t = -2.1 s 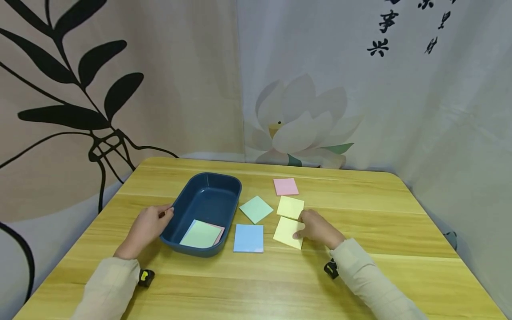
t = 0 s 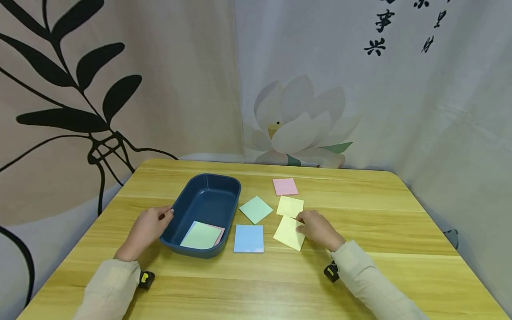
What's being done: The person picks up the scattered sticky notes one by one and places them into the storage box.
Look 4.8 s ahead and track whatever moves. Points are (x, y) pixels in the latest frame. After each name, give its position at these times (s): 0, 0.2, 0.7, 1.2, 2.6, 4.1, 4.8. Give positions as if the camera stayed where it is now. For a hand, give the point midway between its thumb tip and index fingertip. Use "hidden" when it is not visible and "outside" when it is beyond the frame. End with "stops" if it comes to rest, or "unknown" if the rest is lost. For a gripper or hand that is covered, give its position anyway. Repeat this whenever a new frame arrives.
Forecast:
yellow sticky note pad: (290, 233) (290, 233) (288, 234) (280, 223) (211, 215) (196, 233) (197, 235)
right hand: (291, 228) (291, 227) (290, 223) (281, 212) (214, 204) (204, 222) (203, 225)

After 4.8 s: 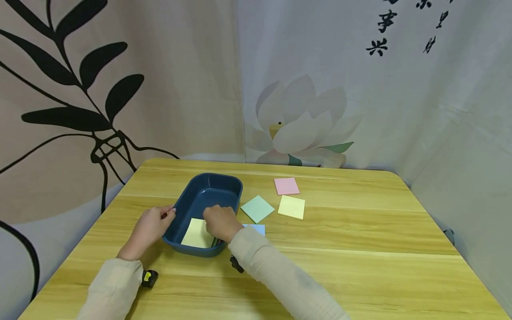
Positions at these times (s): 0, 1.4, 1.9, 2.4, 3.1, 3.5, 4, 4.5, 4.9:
right hand: (206, 224) (210, 220) (235, 210) (252, 226) (252, 235) (252, 237) (253, 238) (253, 238) (258, 231)

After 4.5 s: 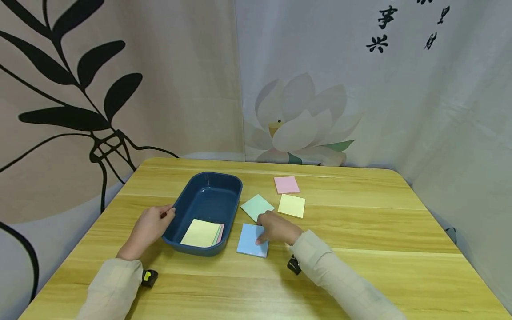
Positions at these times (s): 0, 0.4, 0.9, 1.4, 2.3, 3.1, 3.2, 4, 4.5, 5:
blue sticky note pad: (254, 240) (254, 239) (257, 230) (259, 211) (232, 191) (209, 201) (208, 203) (211, 207) stops
right hand: (253, 237) (258, 230) (259, 217) (263, 200) (238, 184) (218, 191) (217, 192) (214, 197) (214, 200) (216, 203)

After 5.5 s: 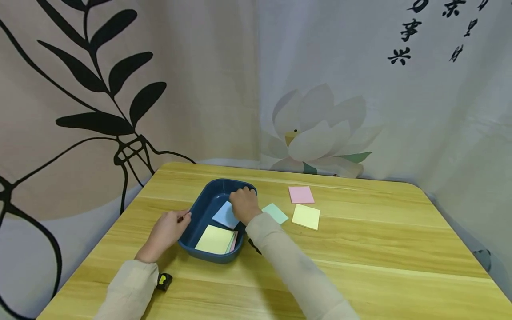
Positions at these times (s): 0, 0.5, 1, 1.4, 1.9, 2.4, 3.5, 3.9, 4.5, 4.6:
right hand: (230, 203) (253, 194) (291, 200) (306, 212) stops

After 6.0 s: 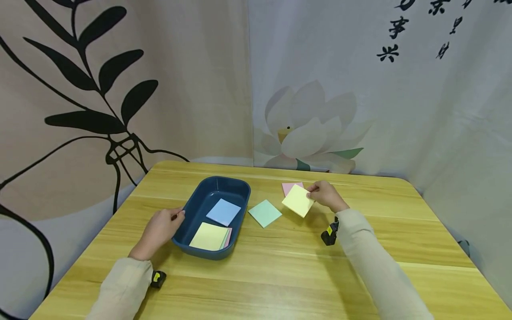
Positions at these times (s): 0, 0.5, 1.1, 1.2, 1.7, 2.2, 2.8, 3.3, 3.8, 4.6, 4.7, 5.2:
yellow sticky note pad: (298, 201) (280, 190) (242, 191) (237, 193) (225, 199) (222, 207) (222, 210) stops
right hand: (302, 193) (285, 183) (246, 183) (242, 184) (228, 191) (223, 199) (225, 200) (229, 197) (249, 186) (269, 212) (268, 212) (264, 212)

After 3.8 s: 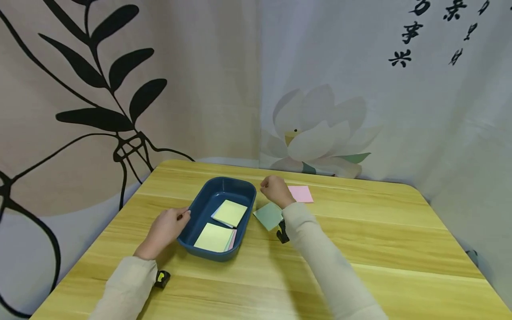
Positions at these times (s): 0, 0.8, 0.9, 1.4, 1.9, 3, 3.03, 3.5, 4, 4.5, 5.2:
green sticky note pad: (270, 216) (270, 216) (276, 216) (274, 214) (275, 214) (277, 213) (277, 213) (279, 210) (277, 201) (274, 195) (258, 180)
right hand: (256, 188) (275, 214) (274, 214) (270, 214) (270, 213) (276, 208) (276, 208) (279, 201) (278, 194) (275, 185) (266, 174)

